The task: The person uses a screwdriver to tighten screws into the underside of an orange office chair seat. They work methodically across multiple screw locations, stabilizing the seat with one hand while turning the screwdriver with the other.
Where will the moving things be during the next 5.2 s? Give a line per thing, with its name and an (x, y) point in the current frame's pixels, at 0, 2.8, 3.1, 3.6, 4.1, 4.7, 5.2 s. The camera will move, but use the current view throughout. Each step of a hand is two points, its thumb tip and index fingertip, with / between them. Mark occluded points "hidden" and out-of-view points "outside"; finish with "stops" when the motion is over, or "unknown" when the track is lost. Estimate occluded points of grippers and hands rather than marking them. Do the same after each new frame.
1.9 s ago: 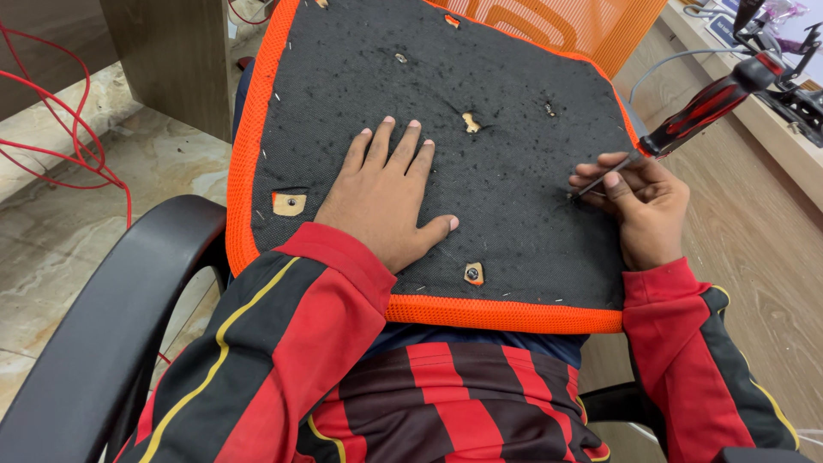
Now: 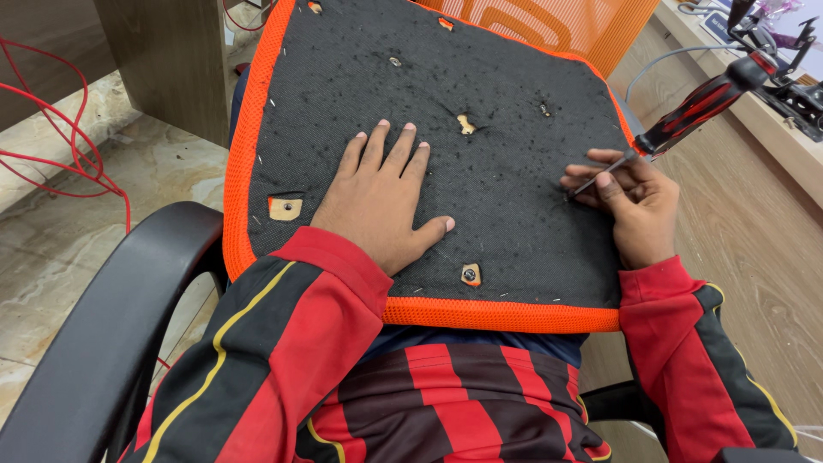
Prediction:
red and black screwdriver: (676, 123) (678, 128) (669, 118) (681, 134) (681, 131) (684, 133) (698, 140)
left hand: (444, 222)/(417, 141) (445, 223)/(418, 143) (445, 223)/(418, 143) (444, 222)/(418, 140) (384, 166)/(388, 145) (390, 166)/(386, 157) (393, 172)/(385, 154)
right hand: (603, 173)/(598, 160) (606, 173)/(595, 164) (602, 174)/(594, 166) (594, 176)/(594, 168) (600, 172)/(597, 167) (600, 172)/(598, 168) (620, 164)/(617, 161)

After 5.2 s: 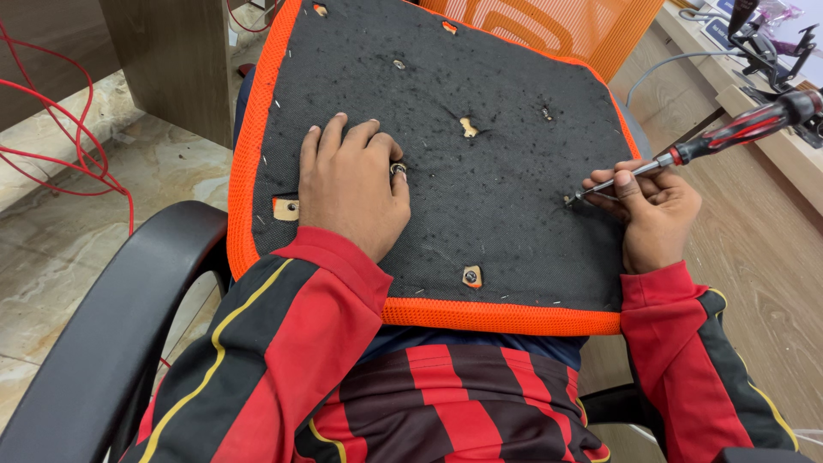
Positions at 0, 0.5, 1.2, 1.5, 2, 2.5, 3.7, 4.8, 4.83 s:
red and black screwdriver: (702, 145) (703, 148) (696, 147) (685, 138) (693, 144) (689, 138) stops
left hand: (397, 174)/(390, 156) (398, 175)/(390, 152) (398, 175)/(389, 151) (398, 176)/(389, 152) (398, 176)/(389, 150) (400, 177)/(389, 152) (427, 203)/(414, 139) stops
right hand: (623, 169)/(620, 165) (620, 170)/(616, 166) (611, 175)/(611, 170) (602, 178)/(601, 174) (608, 179)/(608, 172) stops

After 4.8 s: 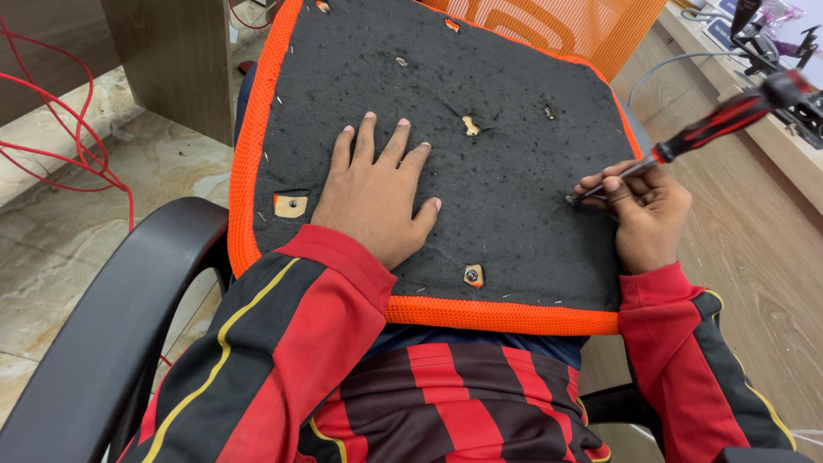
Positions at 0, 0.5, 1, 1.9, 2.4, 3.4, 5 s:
red and black screwdriver: (693, 136) (705, 146) (689, 142) (702, 145) (688, 139) (708, 147) (703, 146)

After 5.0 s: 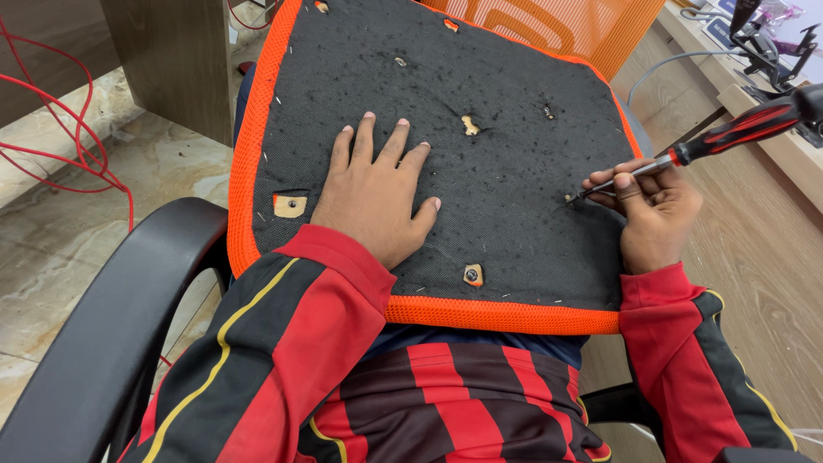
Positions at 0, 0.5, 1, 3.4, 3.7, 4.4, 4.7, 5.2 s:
red and black screwdriver: (703, 145) (707, 148) (704, 145) (705, 148) (679, 133) (680, 129) (685, 135) (658, 104)
right hand: (621, 172)/(621, 167) (624, 172)/(622, 166) (617, 175)/(615, 170) (621, 174)/(621, 169) (601, 178)/(600, 176) (607, 168)/(603, 163) (605, 174)/(602, 161) (595, 162)/(595, 153)

